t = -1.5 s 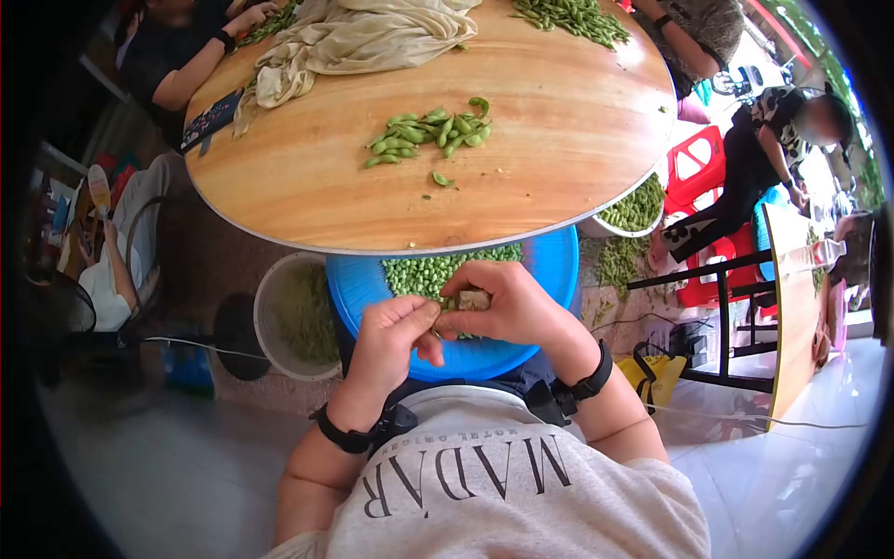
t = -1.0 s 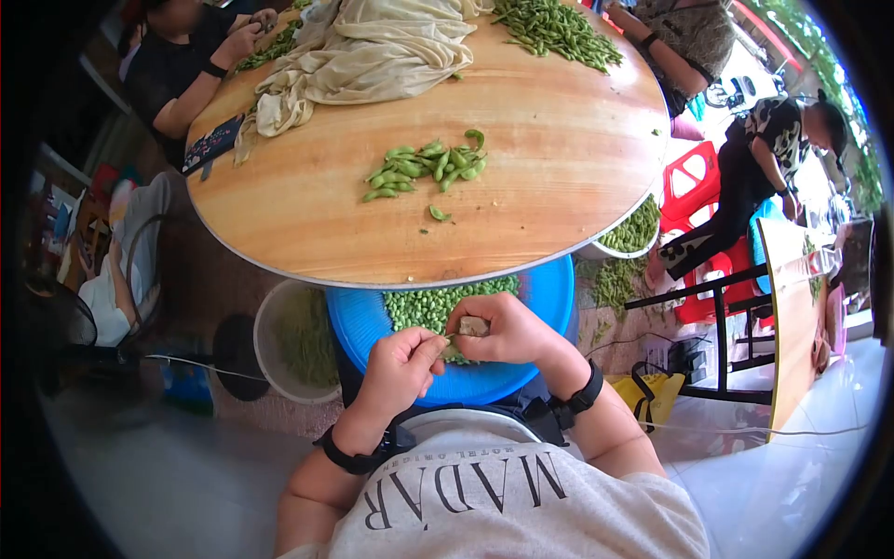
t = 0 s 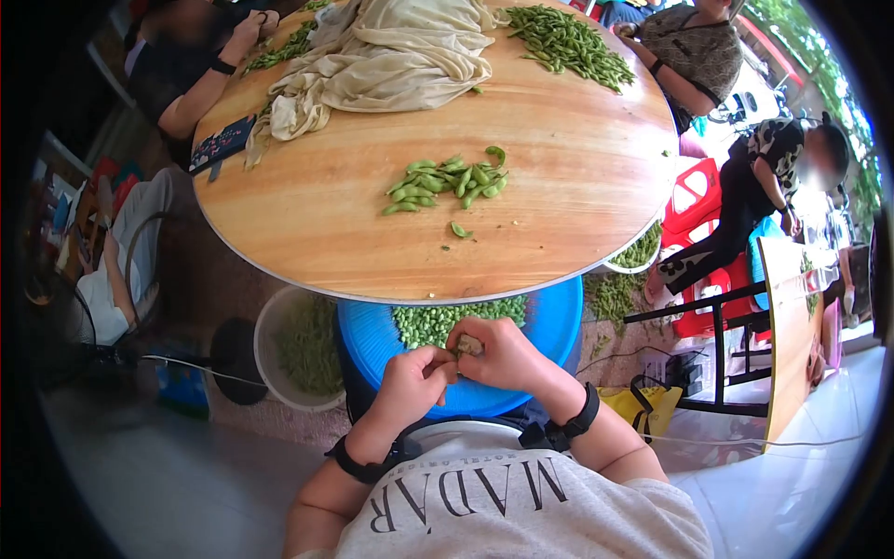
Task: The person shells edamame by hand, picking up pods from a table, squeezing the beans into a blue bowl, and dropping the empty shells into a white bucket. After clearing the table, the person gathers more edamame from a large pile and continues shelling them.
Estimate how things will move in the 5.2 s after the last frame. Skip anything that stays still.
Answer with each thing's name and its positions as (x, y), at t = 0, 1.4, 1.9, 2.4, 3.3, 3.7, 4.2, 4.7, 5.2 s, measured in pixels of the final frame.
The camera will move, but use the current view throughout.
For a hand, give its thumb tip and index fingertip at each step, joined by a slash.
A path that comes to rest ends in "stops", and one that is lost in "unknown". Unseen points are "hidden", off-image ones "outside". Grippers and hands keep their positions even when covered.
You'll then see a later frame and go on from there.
green edamame pod: hidden (485, 291) (496, 318) (495, 324) (468, 368) (470, 374) (458, 366) (345, 348) hidden
green edamame pod: (494, 187) (494, 187) (494, 187) (494, 187) (494, 187) (494, 187) (494, 187) (494, 187) (463, 267)
left hand: (453, 365)/(457, 366) (486, 316)/(479, 285) (494, 340)/(493, 308) (500, 344)/(493, 314) (466, 354)/(472, 369) (461, 373)/(461, 384) (457, 369)/(449, 377) (348, 357)/(343, 361) (428, 319)/(419, 290)
right hand: (461, 361)/(453, 344) (528, 264)/(505, 281) (518, 297)/(497, 322) (507, 305)/(498, 327) (470, 370)/(477, 361) (486, 373)/(479, 360) (467, 368)/(469, 359) (516, 291)/(511, 284) (476, 259)/(471, 255)

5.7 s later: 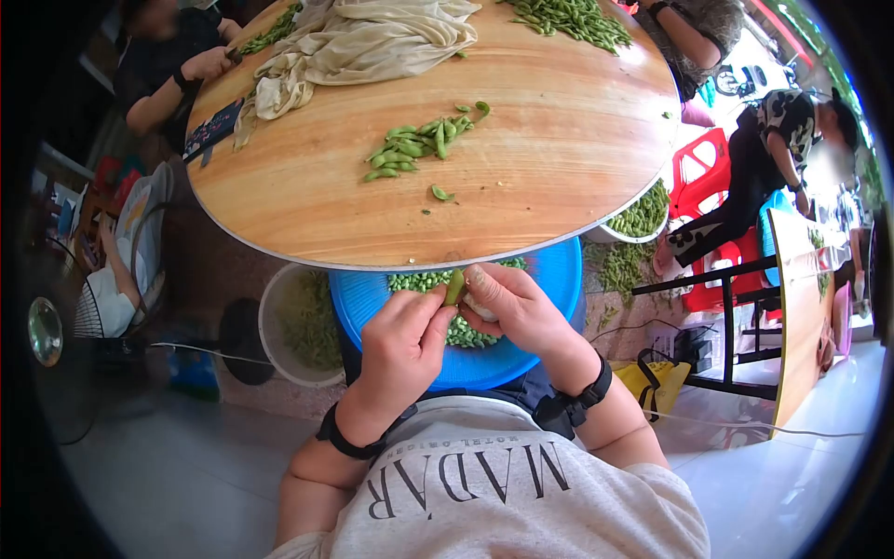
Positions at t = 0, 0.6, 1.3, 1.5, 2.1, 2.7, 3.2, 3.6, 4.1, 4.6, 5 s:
green edamame pod: (454, 286) (466, 289) (453, 293) (455, 301) (444, 317) hidden hidden hidden hidden hidden hidden
green edamame pod: hidden hidden hidden hidden hidden hidden (519, 150) (536, 158) (468, 270) (474, 290) (467, 286)
left hand: (446, 309)/(445, 291) (459, 308)/(459, 291) (437, 288)/(447, 298) (441, 299)/(449, 308) (437, 319)/(443, 330) (317, 321)/(304, 298) (447, 275)/(461, 269) (465, 266)/(478, 259) (472, 282)/(477, 265) (468, 304)/(472, 284) (463, 301)/(469, 286)
right hand: (475, 269)/(458, 303) (475, 284)/(474, 314) (459, 304)/(469, 310) (468, 298)/(478, 289) (452, 326)/(448, 307) (475, 126)/(485, 123) (528, 155)/(534, 162) (555, 155)/(555, 162) (477, 277)/(477, 280) (494, 269)/(475, 306) (477, 279)/(465, 303)

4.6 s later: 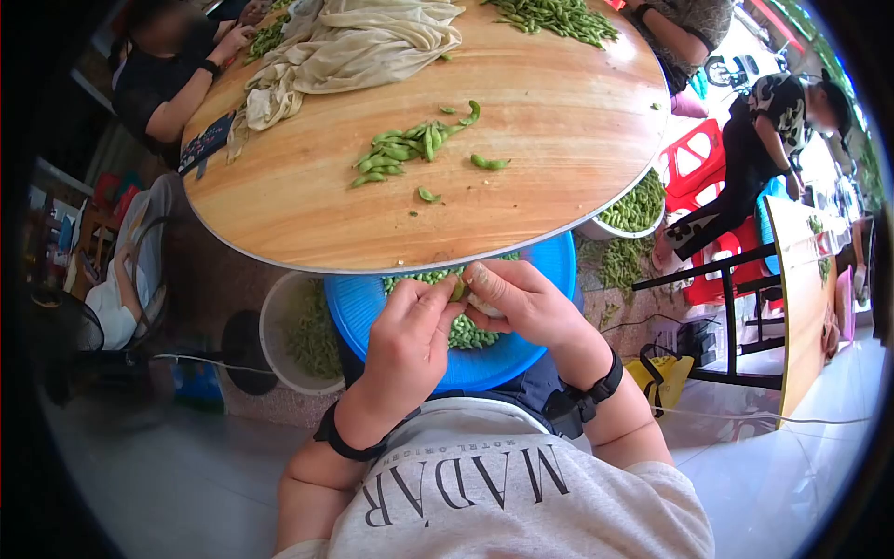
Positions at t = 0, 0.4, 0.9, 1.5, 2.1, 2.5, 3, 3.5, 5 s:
green edamame pod: (458, 288) (452, 284) (448, 296) (434, 325) (374, 307) hidden hidden hidden hidden
green edamame pod: (489, 164) (489, 164) (489, 164) (489, 164) (489, 164) (479, 158) (424, 283) (435, 311) (437, 314)
left hand: (454, 303)/(457, 282) (449, 300)/(453, 284) (434, 282)/(447, 295) (423, 308)/(431, 316) (366, 313)/(367, 309) (284, 322)/(279, 304) (420, 302)/(413, 292) (433, 328)/(423, 316) (426, 303)/(437, 314)
right hand: (476, 266)/(460, 304) (461, 277)/(451, 302) (454, 303)/(461, 311) (436, 326)/(443, 313) (452, 320)/(453, 308) (477, 159)/(490, 153) (452, 250)/(441, 278) (441, 288)/(437, 322) (448, 315)/(451, 328)

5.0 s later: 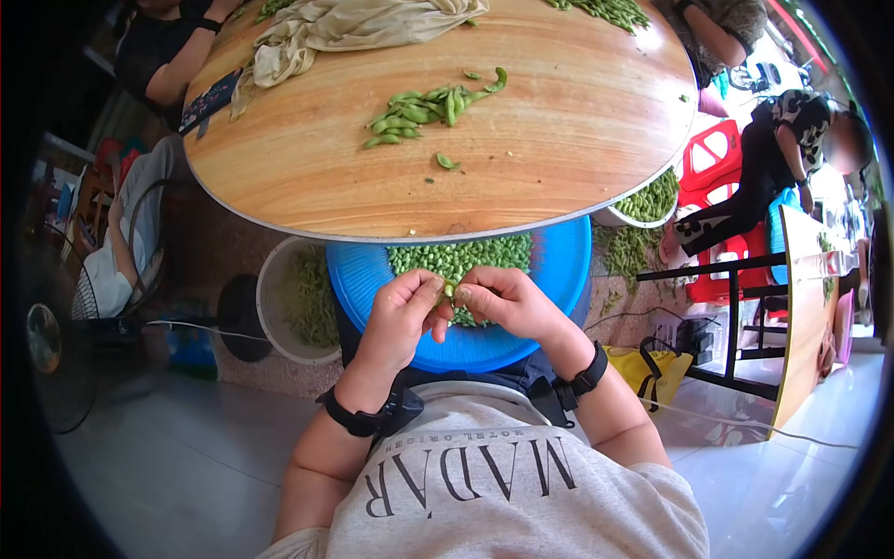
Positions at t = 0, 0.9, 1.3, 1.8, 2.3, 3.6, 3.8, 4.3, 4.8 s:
green edamame pod: (448, 291) (456, 281) (459, 284) (450, 281) (446, 319) (455, 332) (435, 293) (399, 263) hidden
green edamame pod: hidden hidden hidden hidden hidden hidden hidden (481, 102) (452, 223)
left hand: (438, 278)/(448, 290) (449, 302)/(447, 288) (454, 304)/(450, 293) (436, 294)/(439, 285) (434, 320)/(438, 322) (452, 333)/(448, 332) (433, 302)/(426, 301) (393, 274)/(401, 269) (297, 299)/(278, 281)
right hand: (461, 293)/(463, 307) (477, 287)/(471, 283) (464, 296)/(466, 304) (463, 286)/(470, 278) (452, 312)/(451, 307) (466, 331)/(465, 306) (499, 221)/(501, 209) (490, 108)/(499, 97) (462, 238)/(469, 225)

